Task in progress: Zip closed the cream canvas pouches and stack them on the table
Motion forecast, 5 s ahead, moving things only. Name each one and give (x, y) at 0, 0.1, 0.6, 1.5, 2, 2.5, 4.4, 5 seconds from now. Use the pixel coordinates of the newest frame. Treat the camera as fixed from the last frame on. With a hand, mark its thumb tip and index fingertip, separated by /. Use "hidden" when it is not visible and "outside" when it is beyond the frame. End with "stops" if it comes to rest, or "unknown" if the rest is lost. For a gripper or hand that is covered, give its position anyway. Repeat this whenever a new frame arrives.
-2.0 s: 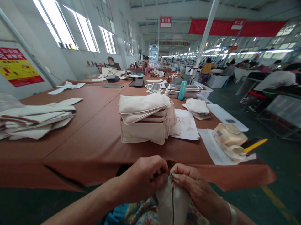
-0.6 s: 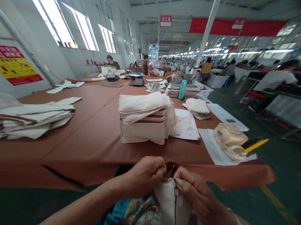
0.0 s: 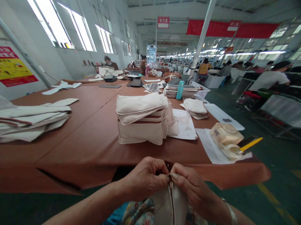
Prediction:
cream canvas pouch with brown zipper: (170, 205) (169, 204) (170, 205) (169, 208) (169, 208) (172, 199) (196, 105) (196, 105)
left hand: (169, 180)/(168, 185) (168, 178)/(167, 184) (162, 182)/(166, 187) (174, 190)/(167, 196) (177, 195)/(166, 188) (174, 179)/(170, 192) (137, 98)/(131, 90) (154, 105)/(153, 98)
right hand: (172, 173)/(177, 187) (172, 171)/(176, 184) (170, 179)/(174, 182) (181, 173)/(182, 192) (178, 183)/(182, 193) (181, 181)/(186, 189) (195, 110)/(197, 110) (149, 127)/(146, 125)

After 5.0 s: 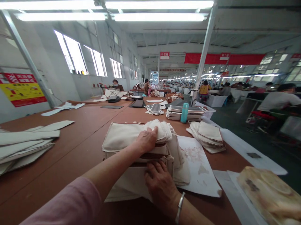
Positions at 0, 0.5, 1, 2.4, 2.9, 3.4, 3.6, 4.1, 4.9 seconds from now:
bunch of cream canvas pouches: (136, 137) (123, 113) (144, 194) (149, 185) stops
left hand: (157, 139)/(156, 129) (123, 100)/(115, 84) outside outside unknown
right hand: (148, 180)/(144, 174) (149, 189)/(145, 185) (213, 216)/(191, 205) outside (160, 216)/(163, 203) outside/(165, 219) outside unknown

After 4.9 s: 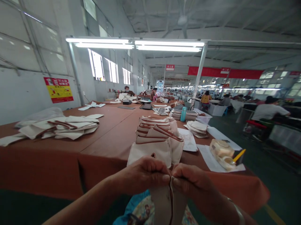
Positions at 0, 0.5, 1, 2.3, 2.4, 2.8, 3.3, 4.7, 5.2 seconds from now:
cream canvas pouch with brown zipper: (169, 201) (178, 162) (180, 153) (178, 158) (178, 156) (179, 159) (179, 159) (179, 160) (179, 164)
left hand: (173, 182)/(170, 188) (178, 146)/(173, 157) (180, 144)/(178, 151) (178, 150)/(177, 153) (180, 148)/(177, 153) (177, 154)/(177, 156) (180, 154)/(178, 157) (173, 152)/(176, 151) (173, 157)/(173, 159)
right hand: (174, 180)/(178, 190) (180, 150)/(183, 160) (181, 142)/(181, 150) (181, 152)/(182, 158) unknown

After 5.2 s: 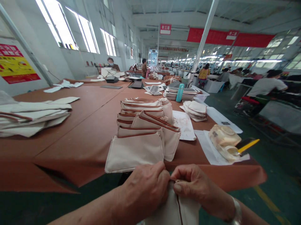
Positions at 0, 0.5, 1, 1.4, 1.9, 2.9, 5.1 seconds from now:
cream canvas pouch with brown zipper: (174, 206) (175, 213) (173, 212) (168, 216) (173, 216) (181, 216) hidden
left hand: (163, 182)/(165, 186) (164, 184)/(168, 187) (168, 194)/(167, 199) (172, 187)/(166, 197) (167, 199)/(167, 204) (176, 193)/(173, 200) (141, 172)/(141, 176)
right hand: (173, 188)/(174, 189) (172, 193)/(178, 197) (172, 188)/(174, 192) (177, 196)/(175, 205) (181, 180)/(179, 195) (187, 198)/(189, 203) unknown

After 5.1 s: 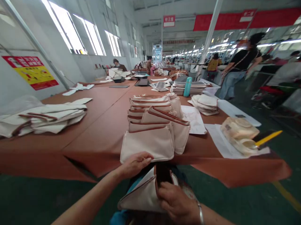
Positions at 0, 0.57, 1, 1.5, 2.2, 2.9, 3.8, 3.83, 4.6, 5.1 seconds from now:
cream canvas pouch with brown zipper: hidden (169, 192) (170, 190) (170, 186) (179, 173) (180, 177) (183, 183) (183, 183) (182, 184) (181, 191)
left hand: (153, 160)/(154, 164) (166, 181)/(165, 175) (177, 177)/(173, 176) (179, 172)/(175, 170) (176, 160)/(176, 161) (177, 162)/(177, 164) (171, 166)/(174, 168) (171, 166)/(173, 169) (184, 163)/(178, 168) (179, 171)/(181, 174)

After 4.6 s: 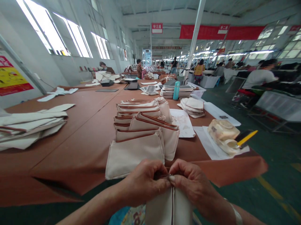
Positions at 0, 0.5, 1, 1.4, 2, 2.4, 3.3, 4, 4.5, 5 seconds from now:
cream canvas pouch with brown zipper: (169, 206) (169, 215) (170, 222) (177, 216) (183, 218) outside (188, 204) (186, 120) (186, 101) (186, 101)
cream canvas pouch with brown zipper: (135, 154) (135, 154) (135, 154) (135, 154) (135, 154) (135, 154) (135, 154) (135, 154) (133, 157) (141, 180)
left hand: (171, 180)/(165, 185) (167, 189)/(169, 191) (177, 187)/(168, 192) (173, 186)/(166, 191) (177, 190)/(172, 192) (180, 203)/(174, 197) (179, 177)/(169, 186) (131, 138)/(128, 132) (150, 139)/(150, 139) (130, 172)/(125, 178)
right hand: (170, 178)/(172, 181) (175, 188)/(172, 194) unknown

